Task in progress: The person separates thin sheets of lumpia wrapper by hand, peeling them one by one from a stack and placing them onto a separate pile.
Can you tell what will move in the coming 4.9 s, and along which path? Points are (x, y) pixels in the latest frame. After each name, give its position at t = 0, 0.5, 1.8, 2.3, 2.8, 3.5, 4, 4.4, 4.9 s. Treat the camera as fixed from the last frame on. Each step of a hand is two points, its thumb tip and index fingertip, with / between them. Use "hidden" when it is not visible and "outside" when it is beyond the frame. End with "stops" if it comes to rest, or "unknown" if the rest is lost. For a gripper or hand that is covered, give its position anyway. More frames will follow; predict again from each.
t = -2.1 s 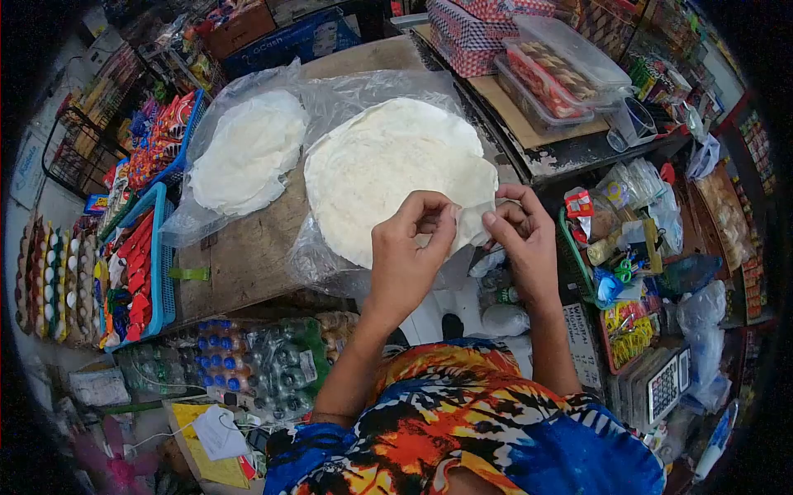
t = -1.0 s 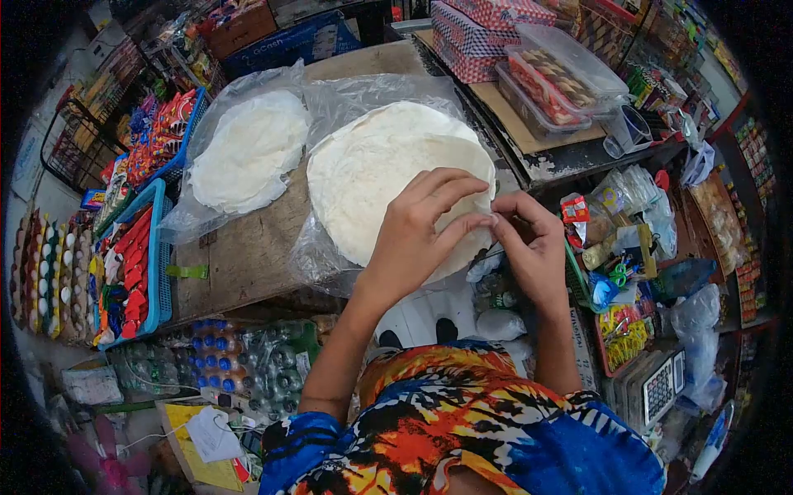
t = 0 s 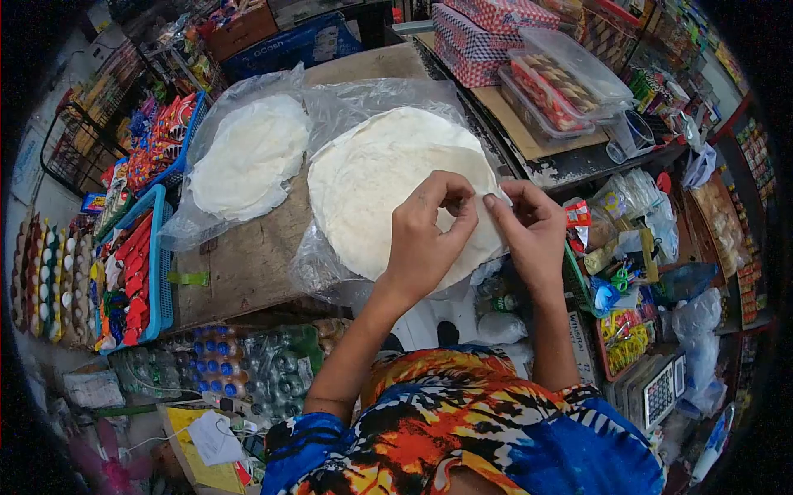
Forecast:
thin white lumpia wrapper: (456, 220) (460, 217) (450, 221) (428, 233) (415, 227) (424, 235) (424, 213) (424, 232) (430, 222)
layered white lumpia wrappers: (458, 215) (463, 212) (455, 216) (433, 225) (420, 219) (428, 227) (429, 208) (431, 225) (435, 216)
left hand: (470, 205)/(464, 194) (456, 215)/(467, 180) (443, 215)/(441, 209) (429, 220)/(411, 198) (352, 219)/(347, 211) (391, 204)/(379, 183) (360, 216)/(349, 221) (400, 211)/(373, 175) (373, 198)/(365, 207)
right hand: (488, 201)/(495, 193) (496, 196)/(500, 193) (464, 192)/(469, 171) (451, 200)/(436, 175) (469, 171)/(468, 160) (456, 193)/(443, 178) (485, 151)/(487, 143) (450, 197)/(446, 180) (465, 171)/(459, 163)

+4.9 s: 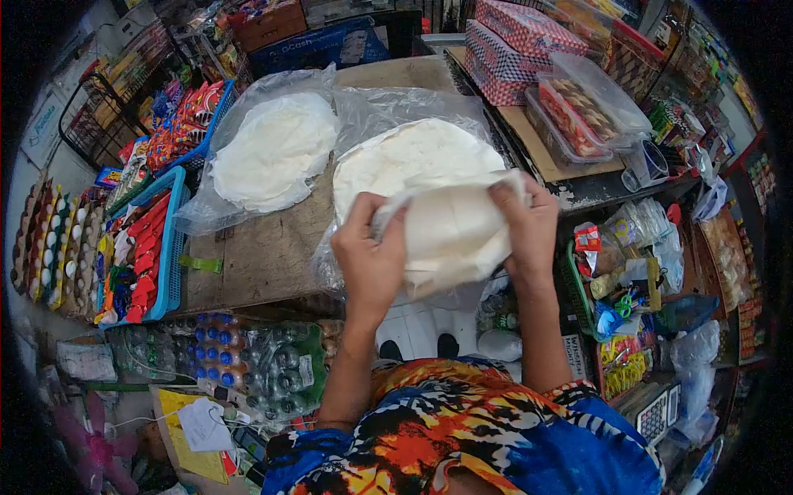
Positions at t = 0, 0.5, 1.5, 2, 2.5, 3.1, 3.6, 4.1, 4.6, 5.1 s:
thin white lumpia wrapper: (454, 233) (441, 242) (444, 225) (459, 244) (446, 225) (467, 240) (452, 224) (271, 222) (265, 118) (282, 144)
layered white lumpia wrappers: (458, 228) (448, 228) (449, 220) (467, 237) (467, 218) (477, 232) (466, 214) (568, 197) (531, 231) (435, 240)
left hand: (401, 204)/(392, 212) (358, 201)/(367, 189) (403, 187)/(405, 171) (441, 214)/(431, 188) (354, 182)/(350, 184) (457, 211)/(442, 188) (379, 188)/(381, 173) (206, 182)/(205, 179) (259, 62)/(234, 67) (451, 228)/(446, 159)
right hand: (491, 187)/(486, 179) (497, 199)/(489, 187) (479, 183)/(476, 160) (475, 184)/(471, 183) (558, 158)/(543, 153) (527, 159)/(510, 158) (555, 147)/(536, 143) (635, 157)/(614, 138) (569, 166)/(546, 161) (532, 152)/(531, 150)

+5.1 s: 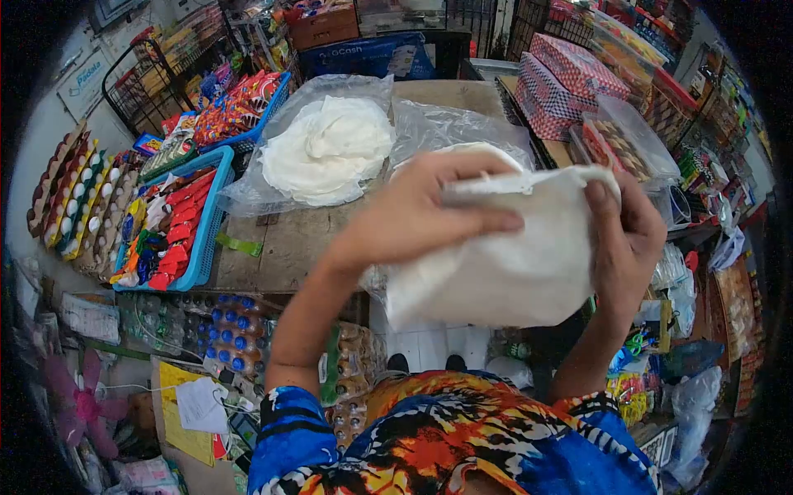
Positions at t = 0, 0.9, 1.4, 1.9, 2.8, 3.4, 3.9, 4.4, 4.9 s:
layered white lumpia wrappers: (498, 250) (473, 220) (481, 224) (478, 228) (490, 212) (463, 205) (467, 203) (458, 205) (467, 214)
left hand: (518, 239)/(516, 181) (470, 306)/(486, 274) (477, 268)/(483, 267) (436, 254)/(454, 259) (370, 170)/(409, 143) (393, 219)/(379, 186) (465, 257)/(465, 245) (445, 223)/(443, 225) (453, 241)/(451, 239)
right hand: (586, 186)/(584, 184) (498, 305)/(495, 307) (510, 287)/(507, 270) (499, 296)/(499, 285) (588, 259)/(588, 222) (538, 229)/(535, 216) (539, 235)/(536, 224) (539, 234)/(535, 225) (538, 249)/(532, 242)

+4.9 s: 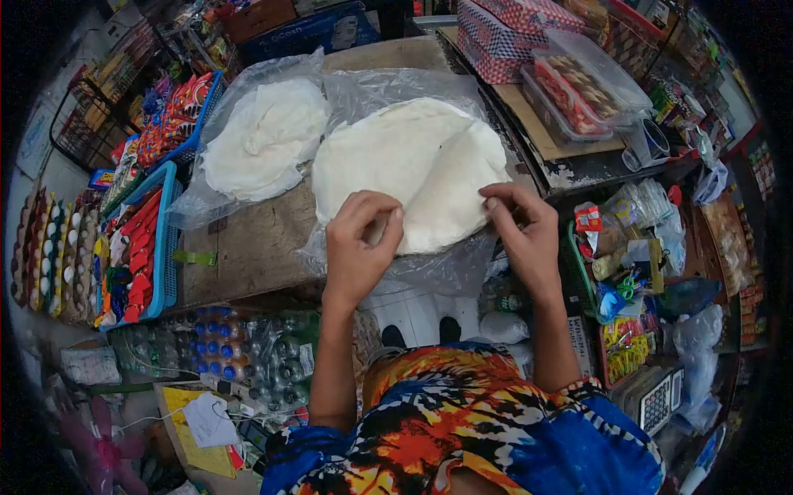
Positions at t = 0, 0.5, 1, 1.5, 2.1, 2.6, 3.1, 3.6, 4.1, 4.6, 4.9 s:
layered white lumpia wrappers: (406, 179) (411, 209) (407, 213) (409, 214) (410, 215) (410, 216) (406, 216) (407, 214) (411, 208) (407, 218) (405, 215)
left hand: (395, 212)/(393, 210) (412, 275)/(413, 268) (476, 267)/(469, 228) (452, 243)/(453, 238) (455, 253)/(457, 244) (442, 235)/(437, 234) (444, 243)/(440, 238) (448, 254)/(454, 238) (420, 244)/(440, 210) (439, 254)/(460, 221) (422, 252)/(440, 227)
right hand: (495, 205)/(488, 197) (497, 211)/(485, 236) (487, 220)/(476, 240) (477, 237)/(471, 243) (477, 241)/(478, 251) (470, 247)/(473, 259) (459, 242)/(470, 254) (467, 239)/(483, 252) (475, 232)/(488, 244) (466, 228)/(491, 242) (476, 208)/(496, 226)

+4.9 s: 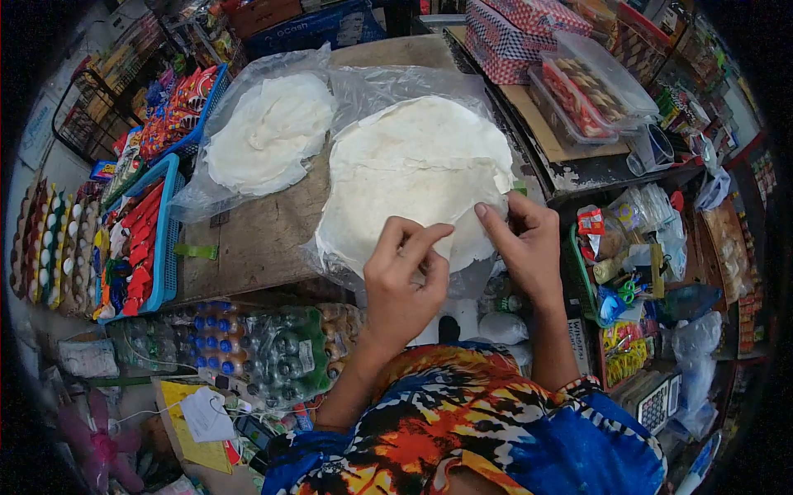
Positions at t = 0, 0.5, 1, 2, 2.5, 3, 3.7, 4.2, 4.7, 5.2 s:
layered white lumpia wrappers: (411, 213) (417, 215) (413, 219) (421, 221) (416, 219) (413, 218) (411, 229) (416, 232) (425, 233) (426, 234)
left hand: (428, 251)/(447, 226) (453, 245)/(457, 208) (448, 242)/(455, 212) (437, 197)/(433, 195) (458, 206)/(451, 202) (474, 234)/(465, 201) (450, 244)/(460, 225) (447, 225)/(456, 219) (405, 207)/(410, 201) (446, 229)/(451, 221)
right hand: (482, 208)/(502, 226) (463, 230)/(485, 234) (473, 241)/(481, 232) (490, 252)/(488, 239) (477, 229)/(489, 227) (481, 227)/(495, 226) (476, 242)/(488, 235) (478, 238)/(486, 237) (494, 232)/(503, 238) (476, 231)/(485, 214)

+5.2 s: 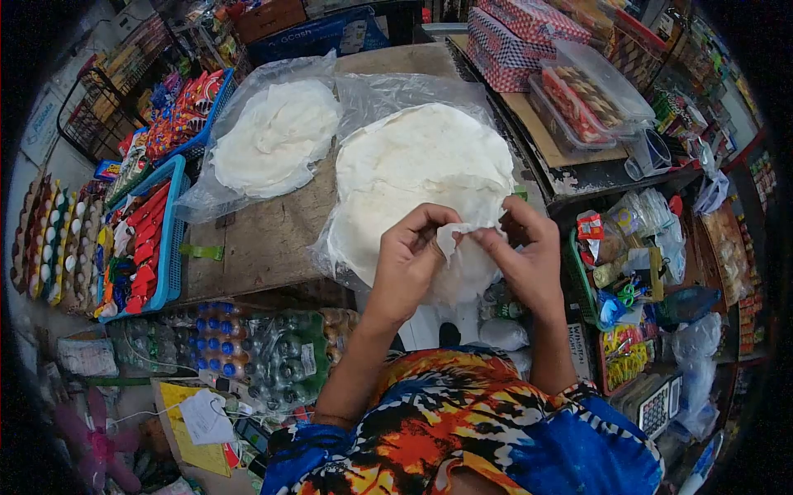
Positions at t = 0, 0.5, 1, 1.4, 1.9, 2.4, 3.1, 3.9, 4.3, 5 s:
layered white lumpia wrappers: (431, 235) (509, 237) (486, 250) (495, 247) (483, 256) (478, 254) (483, 272) (475, 268) (475, 269) (463, 259)
left hand: (451, 230)/(455, 222) (514, 265)/(526, 210) (477, 241)/(477, 226) (448, 242)/(449, 234) (457, 219)/(452, 208) (441, 222)/(443, 211) (485, 246)/(474, 226) (430, 238)/(424, 222) (457, 250)/(441, 236) (423, 241)/(405, 236)
right hand: (479, 232)/(487, 216) (545, 246)/(552, 217) (482, 230)/(490, 214) (521, 193)/(526, 191) (482, 230)/(487, 219) (505, 210)/(501, 201) (486, 240)/(494, 230) (505, 234)/(509, 221) (492, 236)/(489, 240) (510, 217)/(499, 215)

